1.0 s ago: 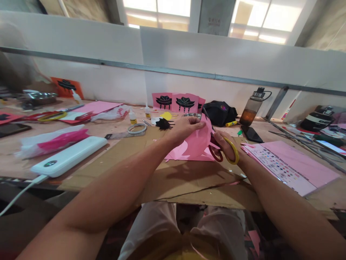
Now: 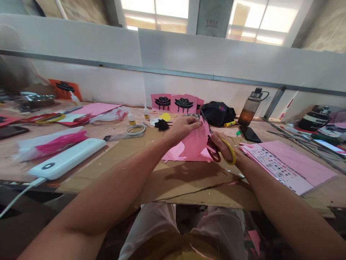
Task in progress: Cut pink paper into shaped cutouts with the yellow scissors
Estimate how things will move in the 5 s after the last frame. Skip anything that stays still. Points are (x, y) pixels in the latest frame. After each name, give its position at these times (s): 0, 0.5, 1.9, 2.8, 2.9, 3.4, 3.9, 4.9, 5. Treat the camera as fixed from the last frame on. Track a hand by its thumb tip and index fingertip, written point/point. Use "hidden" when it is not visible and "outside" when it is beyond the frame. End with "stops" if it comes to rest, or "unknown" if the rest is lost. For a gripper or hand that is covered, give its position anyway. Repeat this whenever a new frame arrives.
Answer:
yellow-handled scissors: (213, 136) (213, 136) (218, 140) (217, 152) stops
pink paper pavilion cutout: (196, 138) (195, 138) (187, 140) (201, 135) (203, 132) (205, 128) (203, 125) stops
left hand: (202, 124)/(200, 130) (203, 124)/(198, 131) (197, 131)/(194, 131) (201, 132)/(199, 127) (199, 132)/(196, 126) (187, 113)/(192, 123) (200, 130)/(197, 133) (198, 126)/(192, 131) (198, 126)/(193, 131)
right hand: (208, 134)/(214, 149) (209, 133)/(213, 148) (211, 140)/(215, 138) (214, 128)/(215, 133) (217, 126)/(218, 130) (211, 132)/(213, 134) (210, 132)/(212, 134) (214, 128)/(213, 131) (214, 128)/(213, 131)

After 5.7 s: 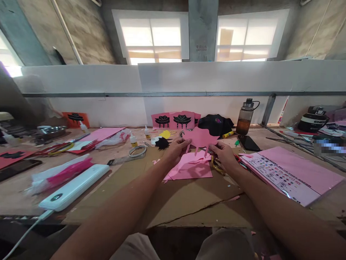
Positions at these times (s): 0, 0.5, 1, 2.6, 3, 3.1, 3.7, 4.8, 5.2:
yellow-handled scissors: (216, 165) (216, 165) (216, 165) (217, 155) (215, 142) stops
pink paper pavilion cutout: (200, 138) (198, 140) (196, 142) (188, 136) (189, 134) (190, 134) stops
left hand: (193, 141)/(187, 144) (197, 143)/(194, 145) (199, 145)/(197, 146) (190, 137)/(186, 140) (190, 136)/(182, 140) (191, 136)/(185, 139) (193, 138)/(186, 144) (193, 140)/(188, 142) (192, 139)/(185, 142)
right hand: (208, 144)/(210, 148) (207, 145)/(208, 148) (206, 146)/(209, 152) (217, 158)/(217, 149) (210, 149)/(208, 140) (209, 149)/(208, 142) (209, 141)/(212, 146) stops

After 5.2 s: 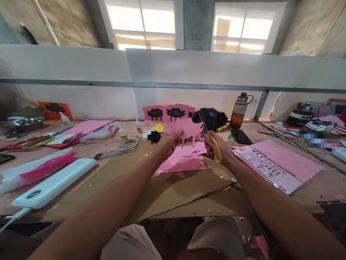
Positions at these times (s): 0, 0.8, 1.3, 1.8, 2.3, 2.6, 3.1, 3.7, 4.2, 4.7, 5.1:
yellow-handled scissors: (208, 136) (210, 135) (217, 134) (215, 135) (208, 138) (205, 138) (203, 144) (203, 146) (209, 136) (218, 135) (222, 134)
pink paper pavilion cutout: (185, 129) (182, 128) (190, 133) (193, 133) (193, 144) (189, 148) (180, 141) (179, 147) (181, 150) (197, 138) (201, 136)
left hand: (186, 132)/(178, 135) (184, 131)/(177, 136) (192, 137)/(187, 139) (194, 136)/(190, 136) (188, 136)/(188, 124) (193, 143)/(190, 141) (183, 132)/(180, 134) (186, 136)/(181, 137) (189, 138)/(185, 140) (174, 119)/(179, 127) (190, 134)/(184, 134)
right hand: (201, 134)/(204, 139) (203, 135)/(207, 138) (206, 138)/(209, 131) (203, 139)/(207, 134) (201, 147)/(202, 140) (197, 148)/(200, 142) (198, 148)/(199, 151) (196, 151)/(198, 155) (201, 138)/(199, 140) (207, 136)/(212, 135) (209, 136)/(213, 129)

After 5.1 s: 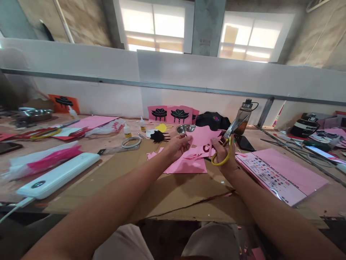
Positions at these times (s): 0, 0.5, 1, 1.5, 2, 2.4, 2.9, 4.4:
yellow-handled scissors: (225, 139) (220, 140) (222, 139) (222, 139) (220, 137) (211, 143) (207, 145) (205, 151)
pink paper pavilion cutout: (204, 139) (197, 134) (197, 134) (195, 132) (198, 144) (193, 152) (188, 144) (189, 143)
left hand: (193, 137)/(188, 136) (188, 130)/(181, 130) (196, 139)/(191, 141) (194, 137)/(187, 141) (188, 133)/(185, 127) (200, 148)/(198, 146) (192, 136)/(187, 138) (192, 136)/(186, 138)
right hand: (213, 141)/(217, 134) (208, 143)/(210, 139) (210, 142)/(214, 136) (210, 139)/(213, 134) (209, 144)/(210, 136) (201, 151)/(201, 142) (201, 151)/(203, 153) (199, 157)/(200, 157)

